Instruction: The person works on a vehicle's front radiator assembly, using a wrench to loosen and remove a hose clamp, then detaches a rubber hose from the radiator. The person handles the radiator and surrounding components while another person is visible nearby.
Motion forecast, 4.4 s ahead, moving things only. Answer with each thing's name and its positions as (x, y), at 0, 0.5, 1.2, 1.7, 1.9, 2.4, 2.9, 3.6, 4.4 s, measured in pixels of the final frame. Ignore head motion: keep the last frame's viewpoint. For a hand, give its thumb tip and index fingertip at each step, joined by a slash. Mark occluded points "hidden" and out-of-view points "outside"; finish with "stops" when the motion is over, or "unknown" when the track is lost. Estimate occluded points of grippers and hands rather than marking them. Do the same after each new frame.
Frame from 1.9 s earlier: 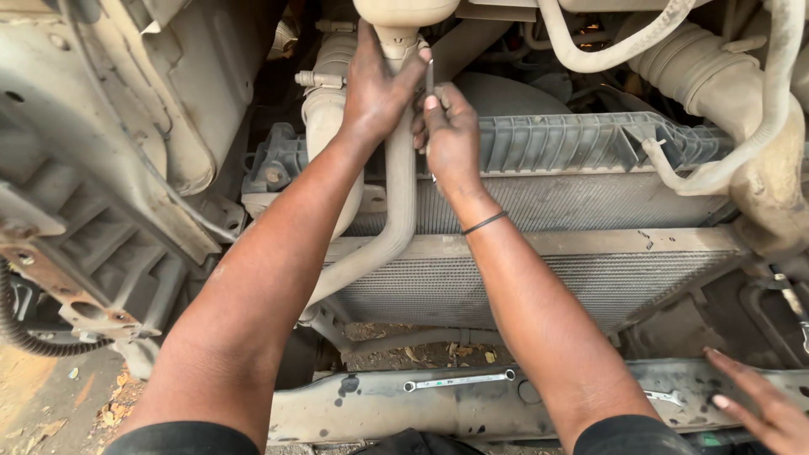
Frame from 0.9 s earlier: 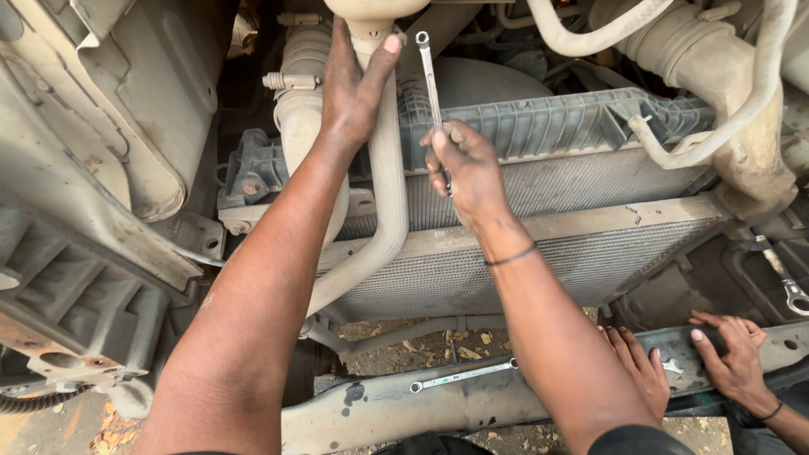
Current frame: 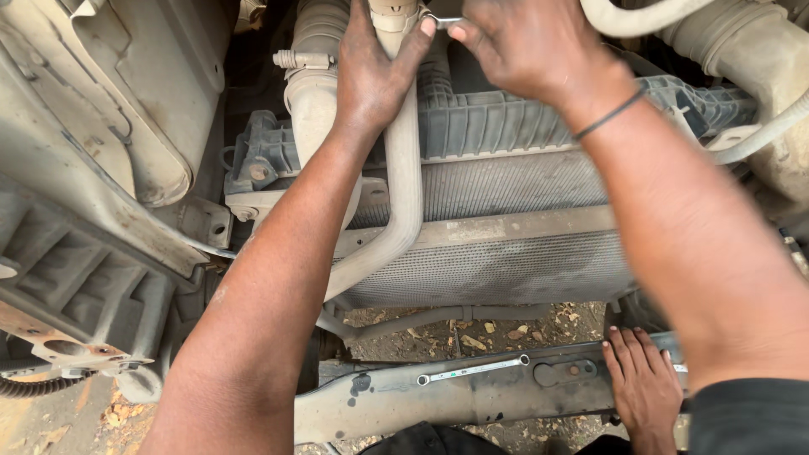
long silver ring wrench: (506, 25) (508, 31) (491, 44) (428, 102) (506, 37) (434, 101) (434, 96) (505, 46) (484, 53)
left hand: (434, 23)/outside (421, 18)/outside (408, 16)/outside (410, 14)/(403, 31) (410, 12)/(404, 2) (409, 11)/outside (411, 3)/outside (409, 15)/outside (414, 11)/outside
right hand: (456, 40)/(481, 32) (446, 27)/(450, 18) (444, 18)/(453, 41) (435, 17)/(422, 50) (444, 23)/(461, 40) (448, 13)/(431, 42) (445, 16)/(426, 38) (443, 19)/(450, 32) (443, 22)/(443, 41)

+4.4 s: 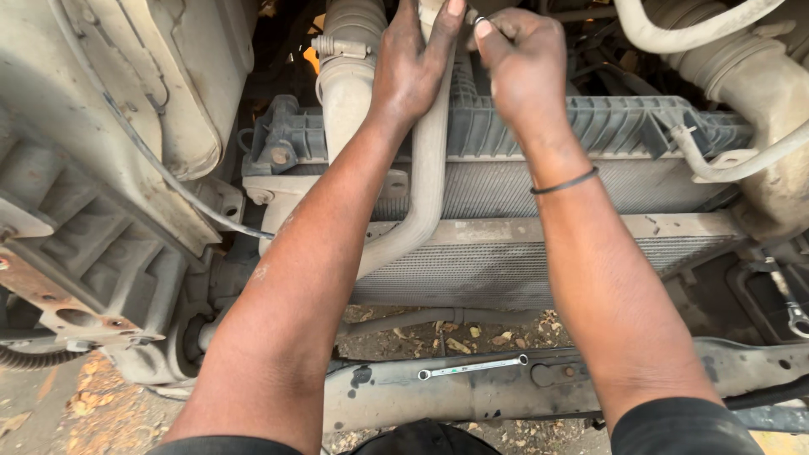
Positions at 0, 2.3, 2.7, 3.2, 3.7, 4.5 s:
long silver ring wrench: (518, 57) hidden hidden (462, 105) (491, 98) (499, 92)

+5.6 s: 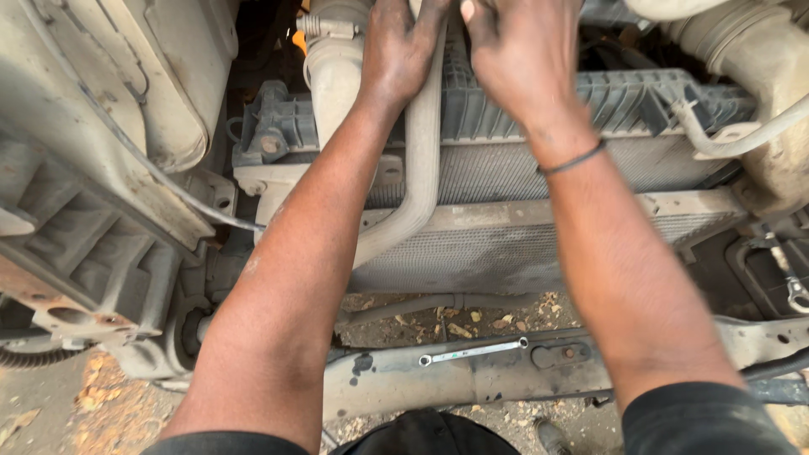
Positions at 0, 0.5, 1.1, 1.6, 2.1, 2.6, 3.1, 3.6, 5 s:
long silver ring wrench: (550, 10) (479, 74) (455, 84) (467, 72) (461, 75) (455, 79) (490, 67) hidden hidden
left hand: outside outside outside/(437, 13) outside/(434, 1) outside outside/(439, 29) outside outside/(439, 8) outside
right hand: outside/(480, 5) outside/(458, 6) outside/(454, 15) outside/(460, 19) unknown

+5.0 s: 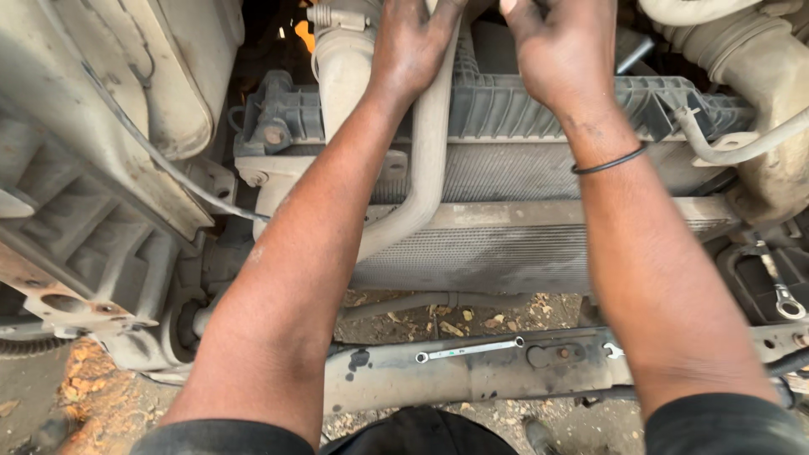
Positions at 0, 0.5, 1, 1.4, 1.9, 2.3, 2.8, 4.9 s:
long silver ring wrench: hidden (469, 80) (557, 29) (471, 75) (479, 77) (481, 70) (567, 23) (509, 358)
left hand: outside outside/(452, 20) outside outside/(452, 22) outside/(444, 7) outside/(453, 10) outside unknown

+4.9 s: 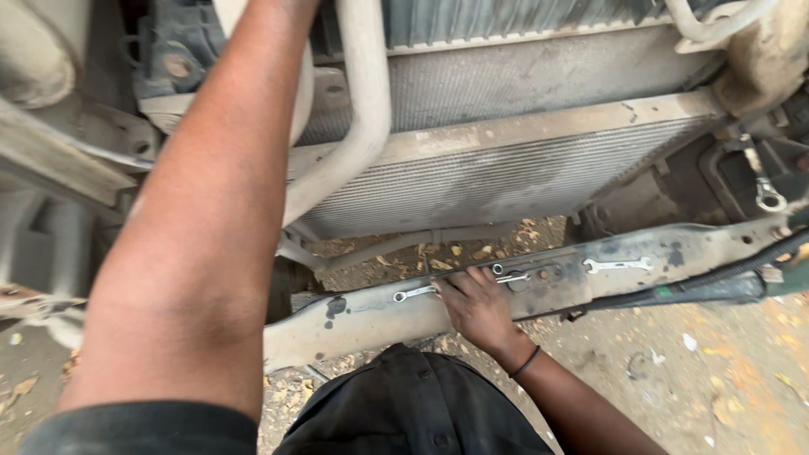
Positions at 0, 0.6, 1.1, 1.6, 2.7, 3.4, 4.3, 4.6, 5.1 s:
dusty bent rubber hose with clamp: hidden hidden (370, 118) (374, 113) (383, 128) (391, 137) (428, 182) (436, 208) (437, 242)
right hand: (445, 298)/(435, 279) (443, 287)/(441, 261) outside outside (341, 24)/outside (353, 38)/(361, 7) (413, 137)/(431, 94) (404, 165)/(430, 120) (408, 217)/(406, 189)

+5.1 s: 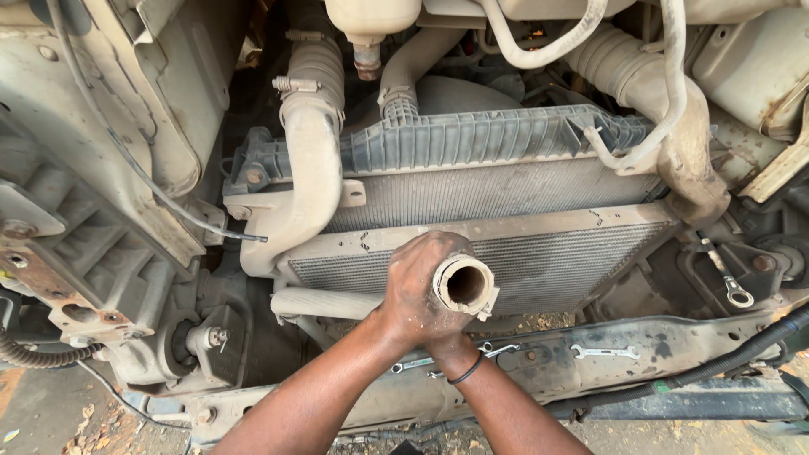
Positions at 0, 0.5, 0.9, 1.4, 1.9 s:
dusty bent rubber hose with clamp: (423, 310) (431, 278) (399, 235) stops
left hand: (483, 288)/(465, 253) (456, 264)/(436, 201) (366, 289)/(355, 252) (286, 371)/(280, 353) (302, 365)/(298, 362)
right hand: (407, 295)/(407, 272) (408, 279)/(425, 256) (385, 319)/(384, 312) (467, 368)/(467, 350) (452, 374)/(454, 359)

